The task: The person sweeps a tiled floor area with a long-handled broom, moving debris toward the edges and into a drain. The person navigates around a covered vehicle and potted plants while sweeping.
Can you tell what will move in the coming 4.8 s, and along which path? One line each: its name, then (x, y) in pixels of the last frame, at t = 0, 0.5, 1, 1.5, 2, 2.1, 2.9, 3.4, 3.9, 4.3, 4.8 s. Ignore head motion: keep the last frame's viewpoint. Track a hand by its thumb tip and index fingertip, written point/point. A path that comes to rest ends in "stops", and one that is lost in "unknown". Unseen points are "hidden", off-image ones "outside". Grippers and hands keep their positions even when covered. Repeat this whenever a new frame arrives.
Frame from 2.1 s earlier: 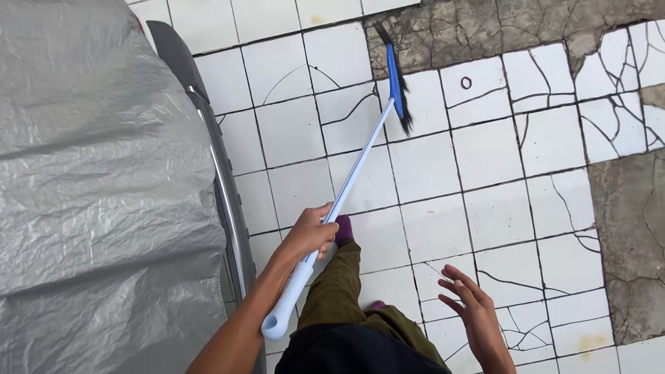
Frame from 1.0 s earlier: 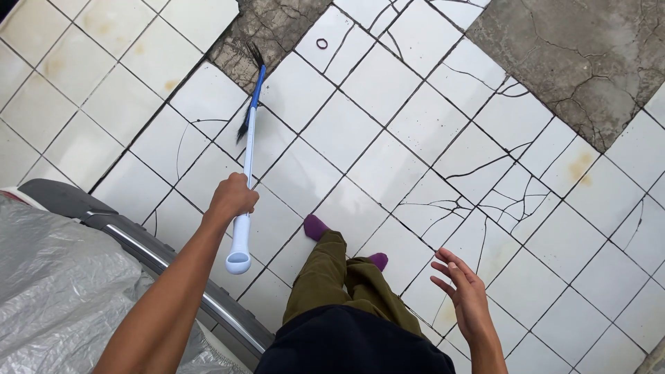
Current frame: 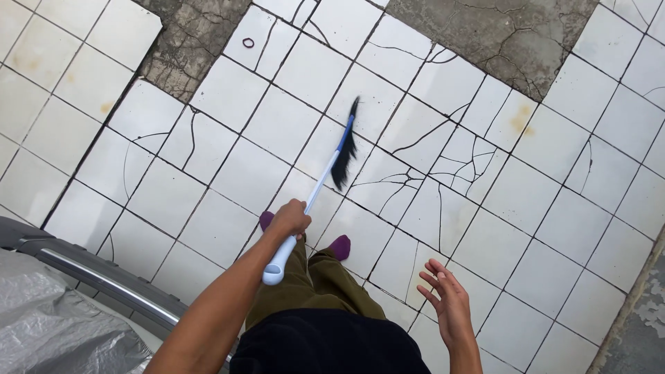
blue long-handled broom: (318, 188) (348, 176) (300, 105) (332, 56) (352, 104) (327, 86) (512, 98) outside (363, 0) outside outside
left hand: (301, 221)/(305, 209) (338, 222)/(337, 215) (284, 132)/(286, 123) (325, 91)/(318, 87) (351, 135)/(339, 131) (336, 123)/(324, 114) (499, 128)/(499, 127) (342, 1)/outside (357, 19)/(359, 22) outside outside
right hand: (440, 273)/(430, 262) (457, 221)/(444, 213) (478, 127)/(465, 126) (498, 88)/(483, 91) (521, 62)/(503, 65) (528, 67)/(511, 70) (586, 31)/(567, 37) outside outside outside outside

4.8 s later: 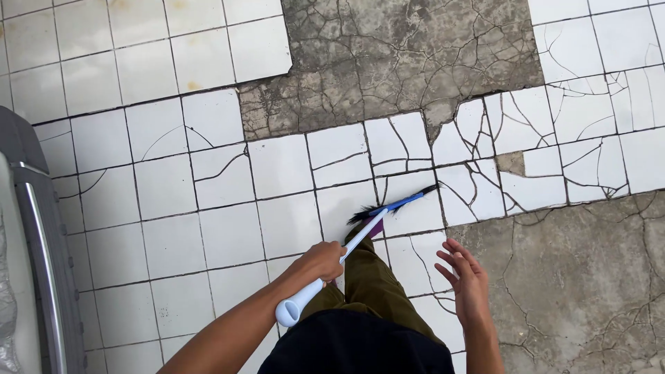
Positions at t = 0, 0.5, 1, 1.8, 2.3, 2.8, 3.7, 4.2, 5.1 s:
blue long-handled broom: (355, 241) (334, 96) (356, 131) (288, 69) outside (364, 9) (298, 12) (345, 38) outside
left hand: (337, 266)/(343, 260) (331, 137)/(330, 115) (346, 163)/(349, 152) (324, 81)/(298, 84) outside outside/(389, 24) (325, 25)/(323, 27) (383, 39)/(377, 46) outside
right hand: (457, 255)/(448, 242) (510, 191)/(499, 184) (442, 75)/(430, 72) outside outside outside outside outside outside

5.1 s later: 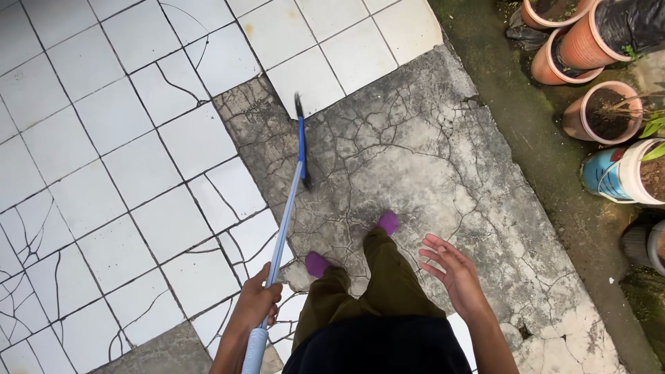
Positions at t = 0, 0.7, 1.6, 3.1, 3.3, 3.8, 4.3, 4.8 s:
blue long-handled broom: (284, 226) (486, 124) (455, 27) outside outside outside outside outside
left hand: (278, 288)/(284, 267) (483, 153)/(465, 139) (452, 54)/(438, 50) outside/(261, 7) outside outside outside outside
right hand: (438, 248)/(427, 238) (598, 126)/(579, 121) outside outside outside outside outside outside

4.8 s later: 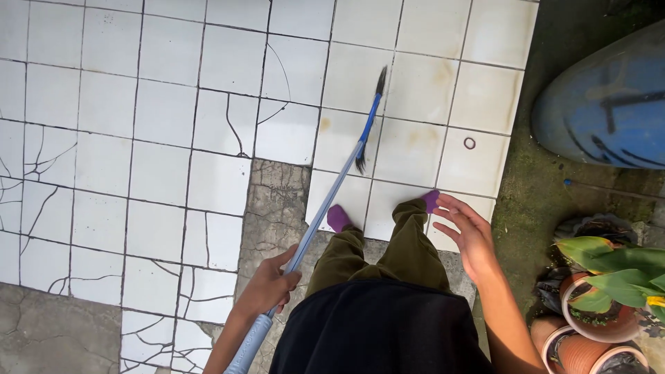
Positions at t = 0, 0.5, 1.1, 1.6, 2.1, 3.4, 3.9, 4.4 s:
blue long-handled broom: (317, 220) (306, 214) (236, 199) (253, 258) (254, 236) (526, 225) (487, 178) (374, 61)
small dark elastic ring: (470, 143) (470, 143) (470, 143) (470, 143) (470, 143) (540, 150) hidden hidden
left hand: (297, 278)/(296, 253) (307, 237)/(305, 224) (235, 234)/(230, 215) (242, 302)/(241, 277) (257, 267)/(251, 250) (523, 241)/(510, 235) (471, 211)/(452, 194) (378, 97)/(377, 102)
right hand: (452, 212)/(442, 196) (442, 241)/(435, 223) (455, 247)/(449, 229) (422, 238)/(415, 221) (433, 234)/(425, 216) (648, 243)/(631, 227) (655, 228)/(639, 212) outside/(655, 126)

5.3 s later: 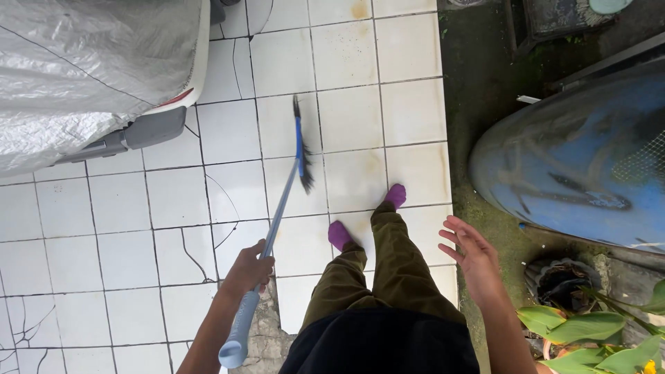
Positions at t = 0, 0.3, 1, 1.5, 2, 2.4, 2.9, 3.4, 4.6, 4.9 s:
blue long-handled broom: (275, 223) (308, 163) (344, 83) outside outside outside outside (353, 137) (158, 370) outside
left hand: (273, 262)/(265, 247) (319, 185)/(311, 182) (344, 115)/(328, 105) (417, 28)/(417, 28) outside outside outside (336, 100)/(349, 115) (177, 357)/(178, 347) outside
right hand: (460, 232)/(450, 219) (491, 160)/(479, 150) (580, 43)/(560, 41) (591, 7)/(575, 10) outside outside/(544, 3) (467, 97)/(468, 103) (328, 220)/(342, 218) outside outside

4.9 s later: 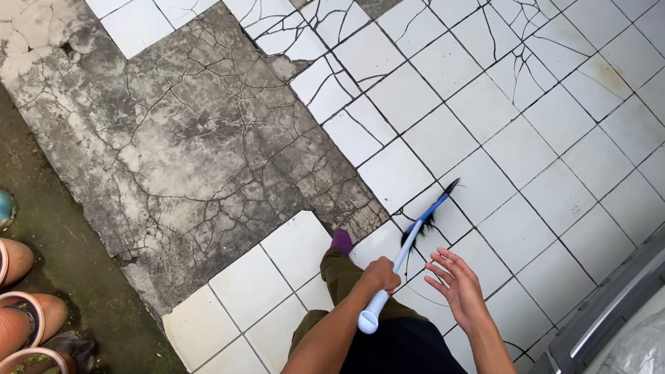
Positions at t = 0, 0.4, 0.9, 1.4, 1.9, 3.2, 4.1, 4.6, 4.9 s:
blue long-handled broom: (401, 257) (262, 136) (371, 83) (239, 26) outside outside outside outside outside
left hand: (389, 281)/(392, 280) (270, 162)/(268, 162) (364, 102)/(363, 99) (249, 37)/(245, 46) outside outside outside outside outside
right hand: (446, 259)/(437, 250) (448, 145)/(440, 143) (405, 7)/(399, 14) outside outside outside outside outside outside

